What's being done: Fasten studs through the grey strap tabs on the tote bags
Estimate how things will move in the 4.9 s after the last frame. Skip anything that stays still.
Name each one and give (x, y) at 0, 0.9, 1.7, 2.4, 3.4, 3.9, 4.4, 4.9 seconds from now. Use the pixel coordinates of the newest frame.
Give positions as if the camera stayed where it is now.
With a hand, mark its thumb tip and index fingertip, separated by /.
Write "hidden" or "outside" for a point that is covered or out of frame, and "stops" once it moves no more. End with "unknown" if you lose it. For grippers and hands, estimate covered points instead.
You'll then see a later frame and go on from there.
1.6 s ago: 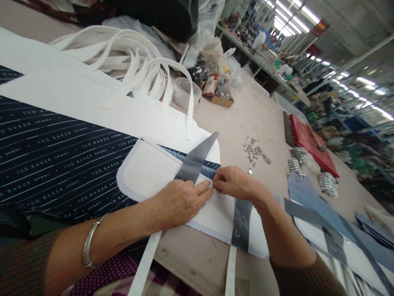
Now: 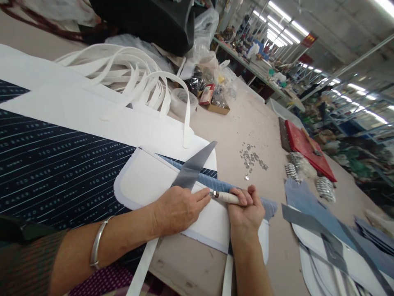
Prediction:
white and navy tote bag panel with grey tabs: (196, 209) (194, 207) (194, 208) (193, 206) (192, 207) (270, 221) outside (370, 258)
white-wrapped hand tool with metal tip: (235, 200) (238, 199) (233, 198) (202, 175) (231, 281) outside outside outside
left hand: (199, 208)/(210, 199) (198, 209)/(209, 200) (199, 208)/(205, 201) (197, 208)/(204, 199) (198, 205)/(199, 203) unknown
right hand: (255, 187)/(253, 190) (256, 185)/(251, 188) (235, 184)/(225, 186) (193, 156)/(190, 166) (223, 289)/(228, 269) outside/(368, 265) outside unknown

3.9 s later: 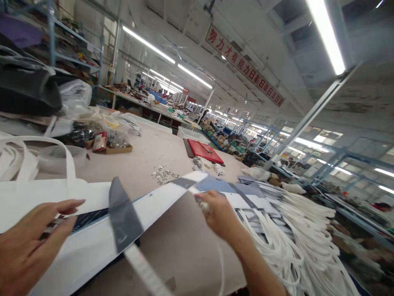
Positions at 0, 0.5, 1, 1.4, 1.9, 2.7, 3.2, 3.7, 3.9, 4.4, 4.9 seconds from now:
white and navy tote bag panel with grey tabs: (151, 212) (241, 196) (229, 194) stops
white and navy tote bag panel with grey tabs: (31, 215) (31, 215) (31, 215) (31, 215) (31, 215) outside outside (11, 293) outside outside outside
white-wrapped hand tool with metal tip: (204, 207) (263, 207) (230, 216) (201, 223) stops
small metal stud: hidden hidden hidden hidden outside hidden hidden hidden hidden (120, 279) outside
right hand: (207, 210)/(197, 199) (266, 207)/(261, 206) unknown

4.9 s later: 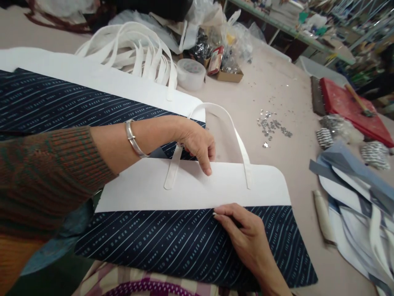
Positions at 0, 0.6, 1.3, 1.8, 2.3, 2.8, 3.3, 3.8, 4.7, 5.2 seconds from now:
white and navy tote bag panel with grey tabs: (197, 212) (196, 212) (200, 218) (203, 192) (201, 185) (199, 181) (200, 183) (203, 181) (201, 180) (189, 176)
white-wrapped hand tool with metal tip: (324, 217) (324, 217) (324, 217) (324, 217) (324, 217) (324, 217) (324, 217) (324, 217) (324, 217) (326, 207)
small silver washer: (265, 145) (265, 145) (265, 145) (265, 145) (265, 145) (266, 142) (259, 155) (228, 170) (217, 161) (212, 159)
small metal stud: (214, 212) (212, 209) (213, 208) (219, 188) hidden hidden hidden hidden hidden hidden
left hand: (208, 173)/(202, 169) (217, 188)/(210, 186) (221, 192)/(214, 193) (223, 178)/(220, 180) unknown
right hand: (219, 215)/(215, 214) (217, 212)/(212, 211) (217, 208)/(221, 215) (272, 206)/(272, 208) (299, 154)/(292, 153) (270, 145)/(265, 145) (259, 152)/(260, 157) (230, 171)/(227, 172) (222, 161)/(216, 163) (318, 201)/(320, 193)

